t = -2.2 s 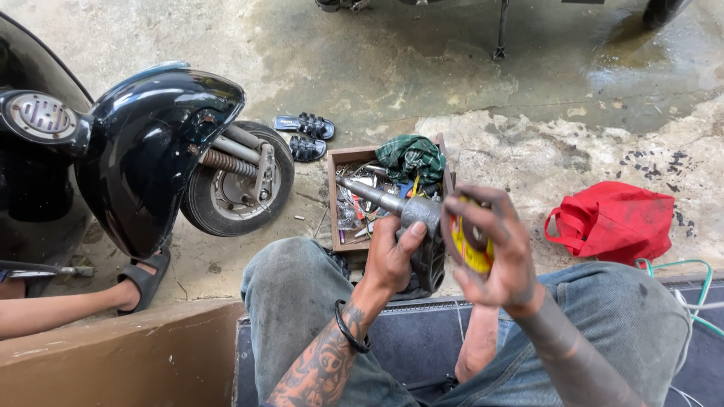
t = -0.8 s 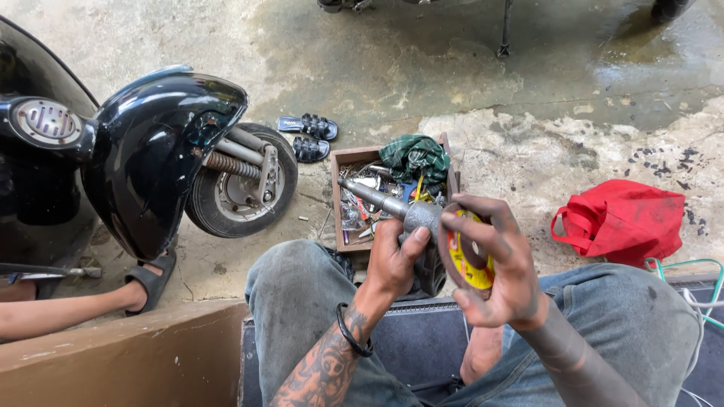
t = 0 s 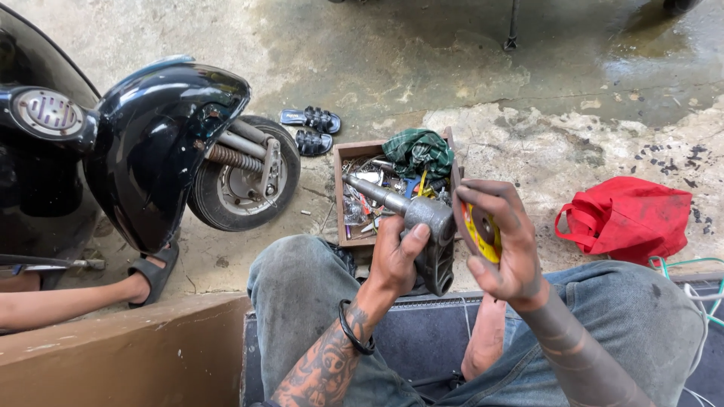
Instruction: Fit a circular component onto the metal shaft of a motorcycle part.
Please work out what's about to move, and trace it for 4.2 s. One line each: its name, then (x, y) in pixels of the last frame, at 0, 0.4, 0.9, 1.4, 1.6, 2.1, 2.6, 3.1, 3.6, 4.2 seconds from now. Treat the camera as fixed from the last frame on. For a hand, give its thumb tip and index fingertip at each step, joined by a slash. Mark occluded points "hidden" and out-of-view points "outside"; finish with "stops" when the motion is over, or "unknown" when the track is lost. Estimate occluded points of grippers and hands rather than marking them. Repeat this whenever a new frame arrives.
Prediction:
grey metal suspension arm with shaft: (428, 217) (431, 215) (433, 220) (432, 210) (448, 213) (462, 223) (448, 222) (432, 210) (440, 215) (441, 227)
brown grinding disc with yellow label: (475, 223) (477, 222) (477, 232) (487, 223) (510, 205) (526, 197) (476, 214) (466, 239) (478, 221) (523, 197)
left hand: (440, 225)/(430, 238) (436, 229)/(429, 240) (431, 220)/(428, 237) (438, 221)/(427, 242) (451, 219)/(444, 244) (470, 230)/(455, 246) (450, 219)/(442, 259) (437, 207)/(439, 254) (441, 210)/(436, 254) (436, 207)/(446, 251)
right hand: (471, 274)/(460, 191) (474, 267)/(462, 190) (488, 276)/(466, 197) (524, 233)/(486, 181) (559, 205)/(505, 164) (581, 204)/(526, 152) (471, 247)/(462, 172) (454, 277)/(448, 203) (460, 261)/(456, 189) (513, 227)/(518, 154)

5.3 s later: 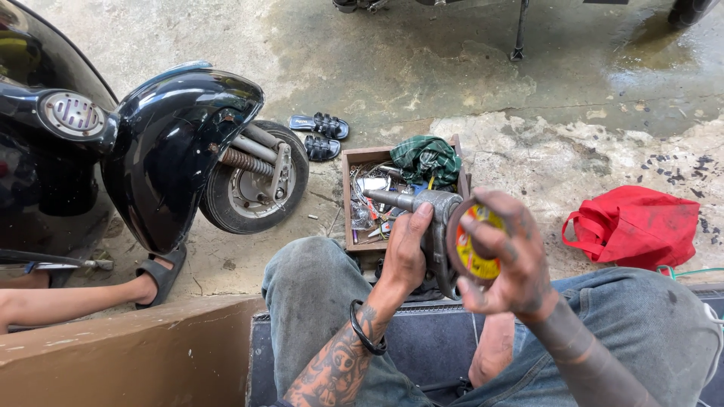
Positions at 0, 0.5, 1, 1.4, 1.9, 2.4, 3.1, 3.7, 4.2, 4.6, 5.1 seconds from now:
grey metal suspension arm with shaft: (438, 216) (443, 221) (441, 212) (441, 209) (442, 212) (442, 215) (428, 203) (422, 206) (422, 207) (420, 201) (429, 216)
brown grinding disc with yellow label: (477, 240) (493, 231) (480, 235) (479, 232) (484, 231) (489, 234) (450, 234) (453, 223) (452, 219) (437, 251) (512, 210)
left hand: (433, 205)/(446, 245) (434, 203)/(451, 245) (441, 204)/(452, 237) (431, 204)/(449, 244) (435, 203)/(451, 243) (431, 204)/(450, 241) (433, 202)/(451, 244) (421, 210)/(449, 231) (412, 203)/(446, 223) (410, 206)/(424, 239) (415, 200)/(434, 240)
right hand: (460, 282)/(461, 220) (478, 268)/(482, 205) (465, 266)/(465, 209) (469, 274)/(472, 210) (468, 271)/(472, 209) (465, 275)/(473, 207) (431, 266)/(447, 201) (431, 264)/(439, 209) (434, 262)/(433, 215) (434, 269)/(427, 231) (523, 208)/(530, 198)

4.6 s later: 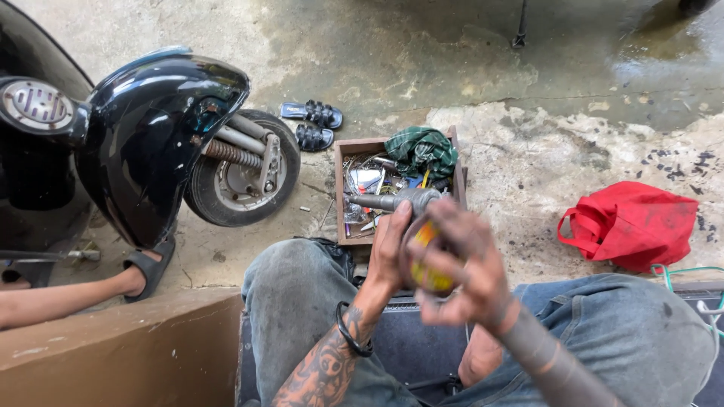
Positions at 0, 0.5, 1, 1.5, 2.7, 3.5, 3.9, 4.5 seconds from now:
grey metal suspension arm with shaft: (414, 201) (423, 217) (428, 214) (394, 166) (394, 149) (414, 181) (406, 190) (395, 191)
brown grinding disc with yellow label: (431, 254) (510, 210) (494, 202) (507, 166) (448, 172) (425, 240) (420, 254) (424, 258)
left hand: (403, 207)/(418, 241) (409, 200)/(428, 242) (419, 202)/(435, 240) (418, 183)/(401, 204) (421, 170)/(388, 147) (397, 174)/(441, 178) (381, 181)/(416, 182) (370, 179)/(400, 168)
right hand: (428, 272)/(420, 234) (522, 209)/(529, 198) (507, 189)/(503, 168) (522, 154)/(516, 148) (462, 163)/(455, 141) (400, 284)/(412, 220) (406, 302)/(403, 240) (406, 300)/(403, 243)

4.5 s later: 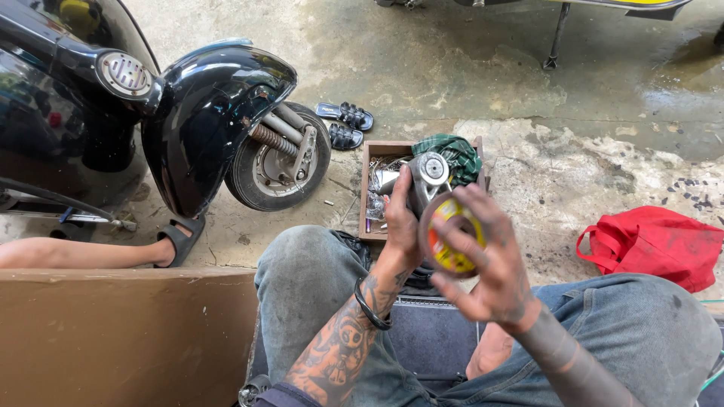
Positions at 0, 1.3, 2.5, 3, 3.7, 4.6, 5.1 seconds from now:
grey metal suspension arm with shaft: (428, 180) (443, 205) (448, 206) (439, 194) (444, 200) (445, 192) (441, 197)
brown grinding disc with yellow label: (454, 234) (483, 203) (493, 205) (469, 234) (490, 215) (472, 236) (480, 223)
left hand: (407, 166)/(435, 159) (450, 173)/(467, 191) (443, 186)/(465, 218) (439, 185)/(465, 206) (442, 191)/(460, 219) (446, 193)/(457, 232) (440, 191)/(453, 226)
right hand: (433, 273)/(436, 219) (457, 239)/(465, 186) (467, 240)/(475, 188) (447, 268)/(452, 215) (460, 251)/(469, 198) (448, 271)/(455, 214) (454, 261)/(461, 206)

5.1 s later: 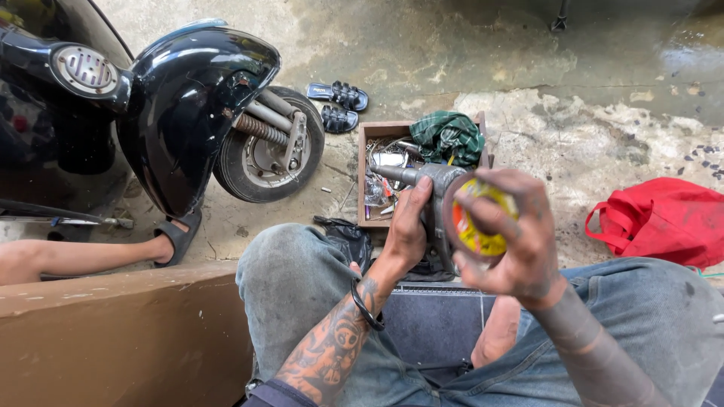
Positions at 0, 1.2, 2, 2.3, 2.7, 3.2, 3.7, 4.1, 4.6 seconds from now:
brown grinding disc with yellow label: (480, 216) (484, 211) (483, 205) (464, 231) (479, 216) (495, 201) (472, 235) (467, 240) (493, 211)
left hand: (437, 181)/(452, 216) (430, 176)/(451, 212) (442, 170)/(463, 200) (437, 167)/(465, 205) (433, 177)/(451, 211) (438, 179)/(451, 210) (437, 176)/(452, 206) (436, 173)/(453, 204) (439, 179)/(457, 209)
right hand: (453, 258)/(459, 198) (456, 249)/(462, 194) (452, 246)/(461, 188) (441, 272)/(440, 212) (454, 256)/(459, 197) (465, 240)/(474, 182) (450, 271)/(453, 211) (447, 278)/(446, 219) (465, 252)/(469, 197)

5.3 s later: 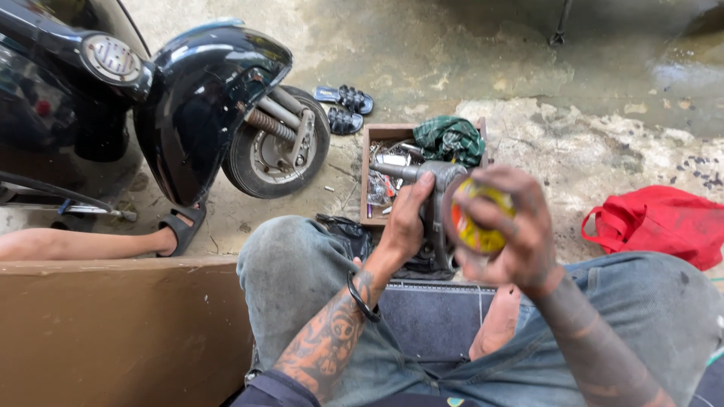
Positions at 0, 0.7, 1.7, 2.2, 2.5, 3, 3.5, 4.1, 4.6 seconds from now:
grey metal suspension arm with shaft: (441, 184) (445, 187) (446, 197) (441, 188) (444, 195) (441, 191) (452, 204) (441, 194) (437, 201)
brown grinding disc with yellow label: (478, 216) (475, 231) (493, 203) (474, 229) (487, 218) (480, 225) (504, 199) (482, 230) (494, 196)
left hand: (444, 176)/(456, 205) (448, 186)/(459, 213) (438, 183)/(455, 219) (442, 179)/(457, 218) (441, 184)/(455, 220) (442, 186)/(453, 222) (442, 182)/(458, 224) (433, 176)/(458, 207) (428, 177)/(448, 218)
right hand: (456, 254)/(459, 199) (455, 270)/(460, 211) (466, 242)/(472, 186) (453, 265)/(456, 206) (465, 252)/(470, 194) (459, 265)/(460, 206) (477, 236)/(486, 179) (465, 268)/(467, 210) (468, 237)/(472, 180)

